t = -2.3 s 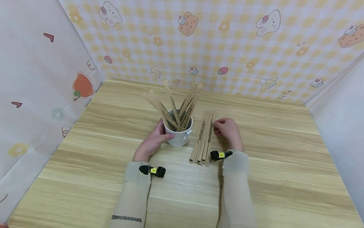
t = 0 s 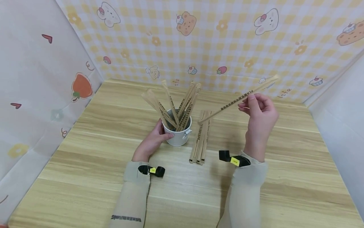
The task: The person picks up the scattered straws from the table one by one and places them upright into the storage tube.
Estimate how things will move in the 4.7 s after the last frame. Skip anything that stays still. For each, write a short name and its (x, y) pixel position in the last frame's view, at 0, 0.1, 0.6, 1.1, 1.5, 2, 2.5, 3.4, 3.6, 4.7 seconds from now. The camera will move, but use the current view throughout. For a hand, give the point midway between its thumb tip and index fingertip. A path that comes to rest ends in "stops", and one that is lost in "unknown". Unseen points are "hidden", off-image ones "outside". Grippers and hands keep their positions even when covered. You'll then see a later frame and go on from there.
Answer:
paper-wrapped straw: (239, 99) (238, 99) (215, 100) (200, 104) (193, 106) (190, 108) stops
right hand: (249, 96) (248, 95) (224, 94) (203, 99) (196, 103) (192, 106) (189, 110) (206, 108) (209, 111) (207, 119)

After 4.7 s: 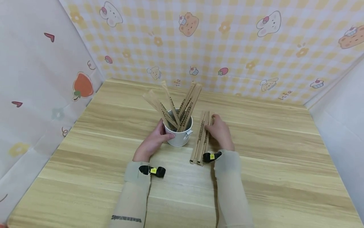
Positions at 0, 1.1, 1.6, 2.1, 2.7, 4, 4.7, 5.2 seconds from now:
paper-wrapped straw: (208, 136) (212, 130) (216, 128) (228, 107) (231, 103) (200, 107) (191, 110) (190, 109)
right hand: (208, 120) (214, 124) (221, 112) (231, 102) (239, 99) (203, 104) (190, 110) (190, 113)

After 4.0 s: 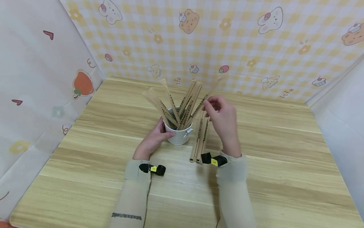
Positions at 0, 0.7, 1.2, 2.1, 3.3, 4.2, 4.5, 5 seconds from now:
paper-wrapped straw: (200, 106) (191, 108) stops
paper-wrapped straw: (205, 136) (205, 136) (205, 136) (205, 136) (205, 136) (205, 136) (207, 135) (214, 126)
right hand: (203, 102) (191, 108) (190, 111) (205, 111) (208, 121) (208, 126) (210, 123) (217, 113)

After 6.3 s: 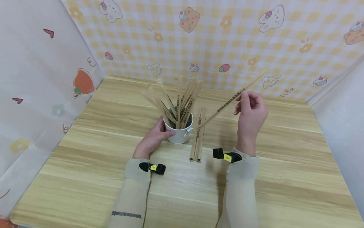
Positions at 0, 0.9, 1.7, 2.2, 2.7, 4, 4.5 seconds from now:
paper-wrapped straw: (232, 100) (227, 97) (196, 101) (190, 105) stops
right hand: (242, 93) (236, 91) (198, 97) (191, 103) (190, 105) (209, 106) (207, 115)

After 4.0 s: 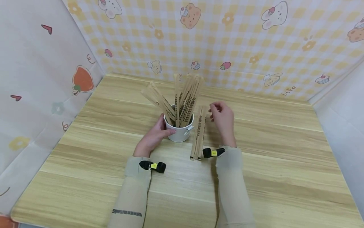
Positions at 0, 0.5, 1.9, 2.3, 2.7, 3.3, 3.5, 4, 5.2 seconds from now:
paper-wrapped straw: (202, 133) (202, 133) (200, 132) (203, 130) (208, 120) (228, 106) (235, 100) (240, 93) (198, 105)
right hand: (210, 105) (207, 114) (200, 126) (202, 124) (209, 109) (231, 95) (236, 93) (238, 91) (195, 106)

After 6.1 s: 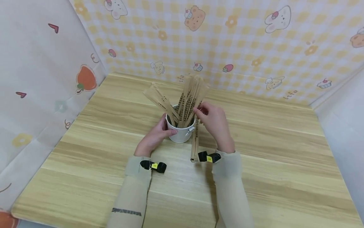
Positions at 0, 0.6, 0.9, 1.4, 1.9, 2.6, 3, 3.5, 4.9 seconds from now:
paper-wrapped straw: (197, 135) (197, 135) (197, 135) (197, 135) (197, 135) (197, 136) (198, 135) (205, 130) (234, 94)
right hand: (193, 111) (192, 112) (196, 112) (201, 115) (199, 122) (196, 130) (196, 130) (204, 124) (232, 95)

